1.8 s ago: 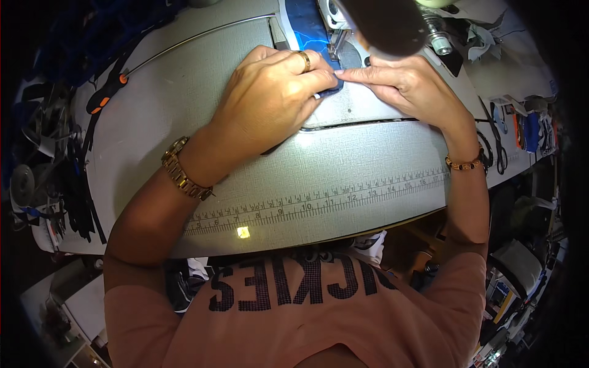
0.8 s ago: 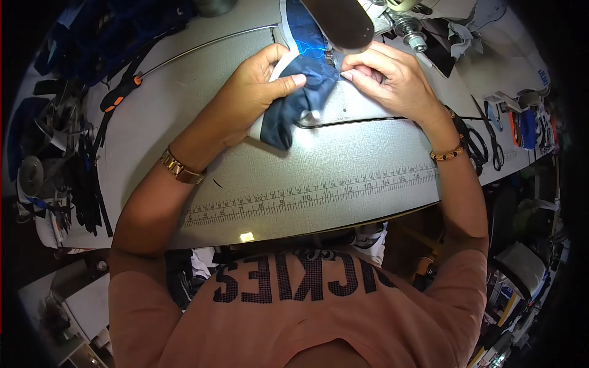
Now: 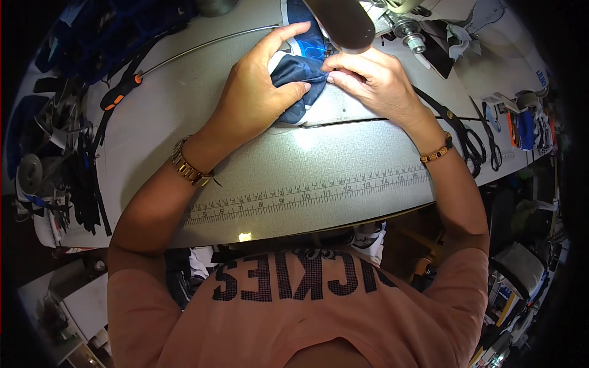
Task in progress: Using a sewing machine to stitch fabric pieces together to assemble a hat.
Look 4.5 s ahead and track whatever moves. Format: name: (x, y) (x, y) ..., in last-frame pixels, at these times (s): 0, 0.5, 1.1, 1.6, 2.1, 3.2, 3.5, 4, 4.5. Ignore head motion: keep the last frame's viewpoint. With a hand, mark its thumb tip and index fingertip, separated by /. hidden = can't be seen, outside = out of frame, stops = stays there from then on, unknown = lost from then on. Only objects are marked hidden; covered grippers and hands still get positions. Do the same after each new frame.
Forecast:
blue fabric hat piece with white trim: (302, 68) (312, 59) (314, 56) (315, 60) (316, 65) (300, 62) (301, 63) (317, 74) (305, 62)
left hand: (307, 85)/(306, 33) (319, 89)/(315, 68) (319, 85)/(321, 74) (324, 108)/(331, 104) (304, 94)/(299, 79) (313, 81)/(297, 62) (312, 90)/(298, 60) (329, 89)/(322, 61) (315, 77)/(311, 65)
right hand: (330, 78)/(326, 65) (333, 74)/(333, 68) (335, 79)/(335, 69) (364, 103)/(346, 96) (357, 86)/(339, 75) (333, 77)/(327, 66) (331, 78)/(329, 66) (332, 81)/(329, 71) (331, 72)/(331, 64)

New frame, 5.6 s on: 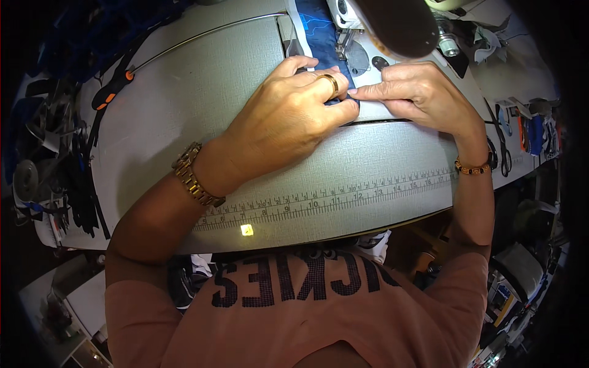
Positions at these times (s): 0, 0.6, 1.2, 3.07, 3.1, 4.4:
blue fabric hat piece with white trim: (324, 52) (332, 72) (318, 69) (321, 59) (326, 62) (331, 67)
left hand: (339, 113)/(344, 111) (316, 102)/(331, 94) (282, 81)/(270, 104) (333, 78)/(315, 33) (336, 91)/(323, 36) (336, 119)/(333, 110)
right hand: (384, 100)/(358, 92) (359, 76)/(345, 67) (348, 71)/(344, 63) (340, 73)/(338, 60) (340, 74)/(339, 60) (364, 118)/(359, 105)

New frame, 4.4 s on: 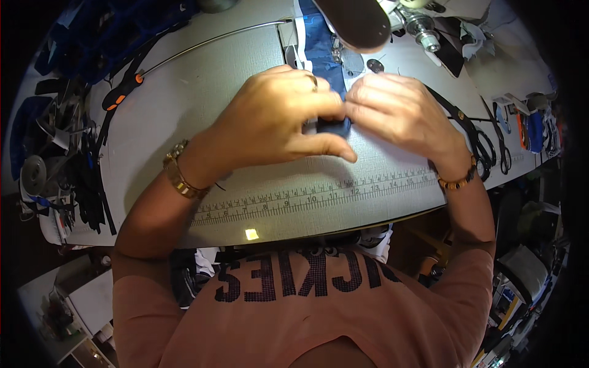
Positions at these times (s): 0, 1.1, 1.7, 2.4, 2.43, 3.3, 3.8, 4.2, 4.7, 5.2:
blue fabric hat piece with white trim: (326, 70) (327, 79) (314, 48) (314, 46) (314, 47) (317, 55) (316, 51) (316, 51) (317, 67) (311, 44)
left hand: (332, 119)/(329, 111) (323, 104)/(327, 75) (334, 101)/(323, 84) (320, 88)/(318, 74) (321, 88)/(319, 75) (307, 63)/(306, 65) (310, 66)/(306, 49) (305, 57)/(300, 52) (318, 74)/(313, 58) (317, 74)/(307, 62)
right hand: (360, 118)/(354, 106) (366, 123)/(365, 114) (347, 88)/(347, 78) (343, 82)/(339, 73) (342, 83)/(340, 73) (346, 84)/(350, 73) (341, 84)/(347, 68) (338, 80)/(343, 66) (340, 78)/(339, 68) (338, 72)/(331, 54)

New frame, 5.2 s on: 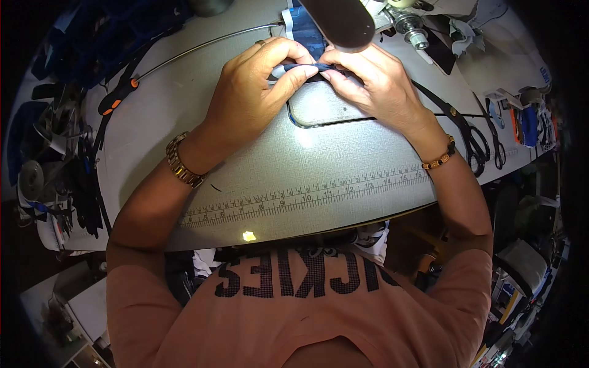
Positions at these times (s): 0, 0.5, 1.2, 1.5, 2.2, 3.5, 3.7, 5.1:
blue fabric hat piece with white trim: (306, 46) (309, 46) (319, 67) (317, 64) (310, 58) (307, 33) (307, 38) (309, 47)
left hand: (312, 75)/(302, 64) (321, 87)/(316, 75) (312, 77)/(308, 67) (316, 70)/(307, 48) (310, 69)/(316, 42) (329, 87)/(322, 66) (318, 79)/(310, 67) (324, 106)/(329, 101)
right hand: (332, 73)/(325, 55) (341, 80)/(337, 71) (352, 92)/(344, 83) (347, 90)/(338, 80) (339, 75)/(335, 65) (335, 77)/(341, 70) (333, 76)/(335, 65) (371, 103)/(348, 94)

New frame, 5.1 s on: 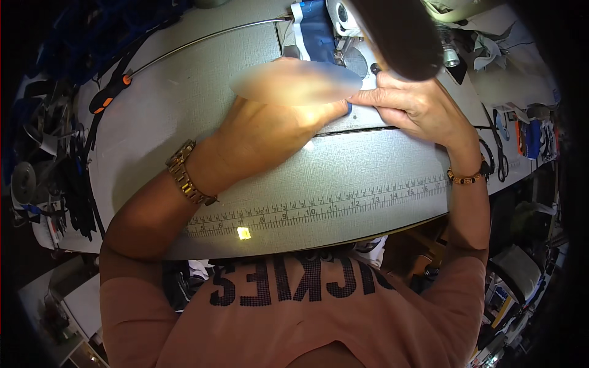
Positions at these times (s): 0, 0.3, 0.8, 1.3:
left hand: (332, 111)/(338, 106) (331, 99)/(337, 94) (324, 84)/(323, 72) (316, 92)/(321, 81)
right hand: (381, 109)/(358, 99) (380, 96)/(357, 86) (351, 85)/(349, 73) (351, 88)/(356, 79)

